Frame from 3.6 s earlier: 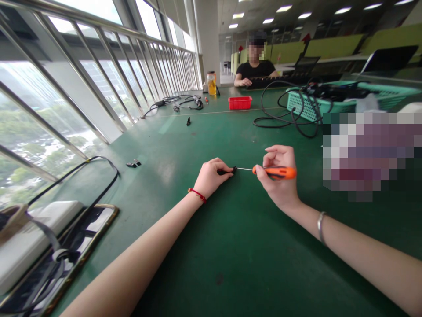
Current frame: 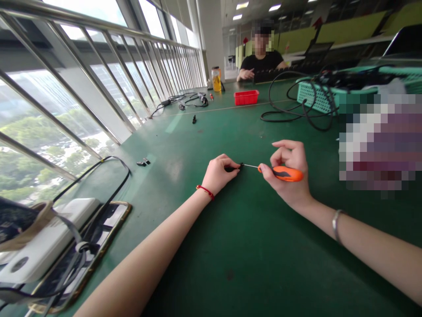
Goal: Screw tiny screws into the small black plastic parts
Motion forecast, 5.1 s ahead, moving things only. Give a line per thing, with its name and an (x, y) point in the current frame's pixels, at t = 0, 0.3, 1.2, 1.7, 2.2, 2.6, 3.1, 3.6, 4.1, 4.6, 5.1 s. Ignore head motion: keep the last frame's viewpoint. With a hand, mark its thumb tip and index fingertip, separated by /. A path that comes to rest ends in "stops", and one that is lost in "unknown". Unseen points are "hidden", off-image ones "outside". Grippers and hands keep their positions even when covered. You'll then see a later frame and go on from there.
orange and black screwdriver: (277, 172) (277, 161) (273, 160) (278, 164) (277, 176) (278, 174) (277, 169) (276, 176) (276, 176) (273, 177) (272, 173)
right hand: (260, 166)/(273, 149) (261, 166)/(275, 148) (262, 167)/(275, 150) (263, 165)/(270, 155) (264, 170)/(265, 177) (265, 167)/(268, 170) (260, 169)/(272, 152) (258, 171)/(267, 158) (257, 171)/(264, 168) (258, 171)/(264, 158) (258, 172)/(261, 163)

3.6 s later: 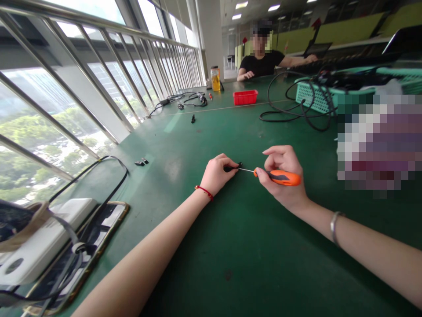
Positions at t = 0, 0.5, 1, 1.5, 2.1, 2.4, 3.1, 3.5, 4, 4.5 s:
orange and black screwdriver: (274, 176) (274, 176) (271, 177) (270, 173) (272, 177) (268, 166) (272, 177) (272, 178) (270, 180) (266, 175)
right hand: (256, 171)/(265, 158) (256, 171)/(262, 168) (257, 171)/(262, 158) (257, 172)/(260, 163) (254, 172)/(266, 156) (255, 173)/(267, 152) (255, 174)/(258, 171) (255, 174)/(258, 170) (255, 176)/(256, 170) (255, 177)/(256, 164)

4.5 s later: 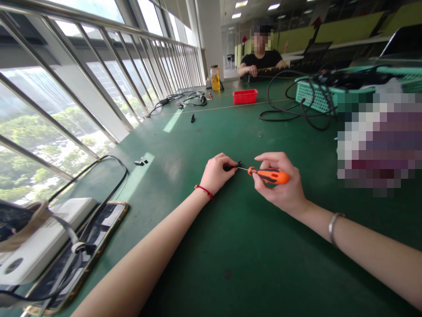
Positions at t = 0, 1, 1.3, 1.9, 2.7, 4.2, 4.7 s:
orange and black screwdriver: (266, 174) (259, 166) (260, 167) (259, 170) (259, 170) (259, 170) (276, 155)
small black plastic part: (233, 166) (242, 168) stops
left hand: (235, 168)/(237, 168) (238, 170)/(242, 169) (240, 172)/(244, 170) (242, 171)/(242, 170) (240, 173)/(241, 171) (243, 172)/(244, 171) (246, 172)/(244, 172)
right hand: (255, 177)/(256, 163) (250, 174)/(249, 165) (251, 172)/(250, 169) (251, 174)/(251, 171) (254, 174)/(249, 171) (251, 172)/(249, 170) (268, 157)/(265, 155)

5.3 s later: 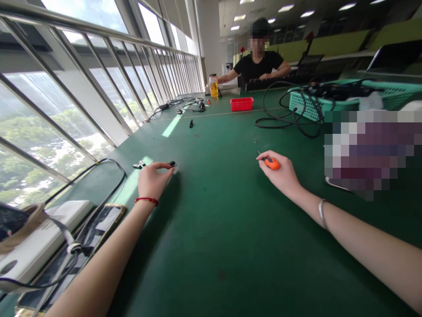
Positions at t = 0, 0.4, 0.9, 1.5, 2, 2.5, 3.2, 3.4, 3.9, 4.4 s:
orange and black screwdriver: (268, 161) (268, 162) (268, 162) (265, 163) (263, 162) (268, 159) (270, 157) (273, 157) (265, 112) (243, 133)
small black plastic part: (171, 165) (157, 173) (157, 173) (155, 171) (153, 172) (153, 172) (208, 173) (226, 168) stops
left hand: (174, 169)/(172, 168) (155, 171)/(152, 172) (156, 170)/(154, 174) (155, 171)/(154, 175) (155, 171)/(153, 176) (156, 170)/(156, 176) (210, 174)/(211, 175) (228, 170)/(229, 170) stops
right hand: (262, 163)/(258, 162) (262, 164)/(258, 163) (261, 164)/(257, 163) (258, 165)/(256, 164) (253, 162)/(253, 163) (257, 158)/(256, 159) (259, 154)/(257, 156) (266, 152)/(258, 155) (261, 99)/(266, 111) (238, 126)/(244, 133)

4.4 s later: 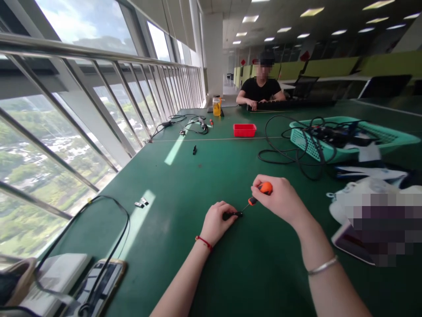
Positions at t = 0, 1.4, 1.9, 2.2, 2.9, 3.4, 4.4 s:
right hand: (252, 189)/(258, 196) (252, 189)/(258, 196) (253, 188)/(258, 195) (252, 188)/(257, 196) (253, 179)/(261, 198) (256, 189)/(262, 196) (255, 186)/(258, 201)

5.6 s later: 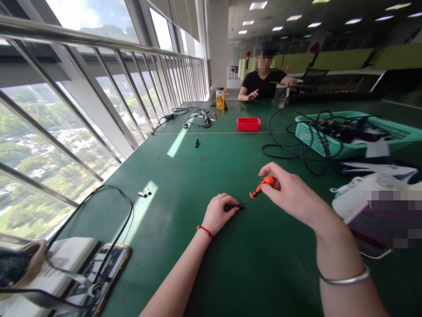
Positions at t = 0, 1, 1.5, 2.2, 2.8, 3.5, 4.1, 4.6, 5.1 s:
right hand: (263, 185)/(261, 181) (260, 184)/(259, 183) (260, 181)/(258, 177) (254, 182)/(258, 189) (259, 180)/(258, 183) (259, 183)/(263, 188) (261, 181)/(258, 186) (261, 184)/(258, 182) (257, 180)/(257, 184)

